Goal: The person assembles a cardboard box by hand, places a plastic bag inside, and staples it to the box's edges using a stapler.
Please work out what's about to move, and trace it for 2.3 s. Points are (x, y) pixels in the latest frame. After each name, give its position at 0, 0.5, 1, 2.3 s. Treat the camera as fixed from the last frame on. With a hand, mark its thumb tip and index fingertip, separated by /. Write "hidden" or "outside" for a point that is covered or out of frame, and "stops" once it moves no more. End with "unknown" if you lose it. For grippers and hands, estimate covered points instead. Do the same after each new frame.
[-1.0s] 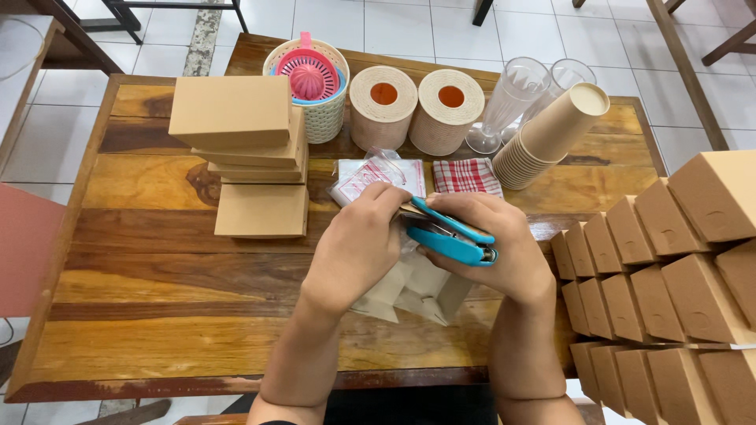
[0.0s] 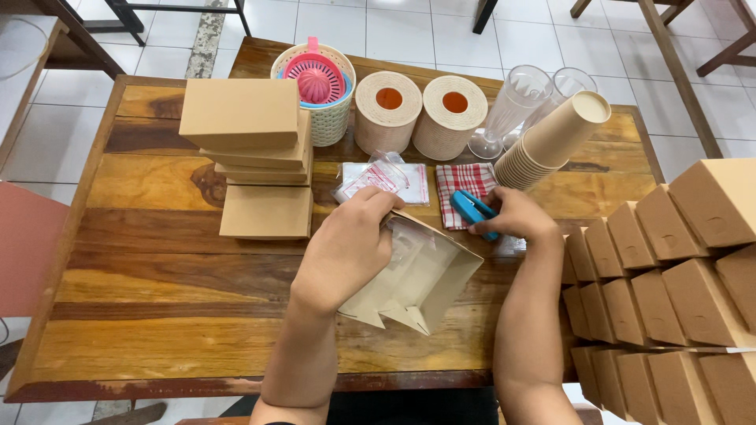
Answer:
brown cardboard box with clear plastic lining: (413, 272) (414, 280) (412, 278) (455, 229)
left hand: (377, 225)/(400, 212) (391, 231)/(411, 223) (389, 227)/(406, 221) (434, 219)/(391, 133)
right hand: (473, 232)/(485, 210) (430, 264)/(434, 217) (429, 239)/(426, 225) (509, 188)/(516, 184)

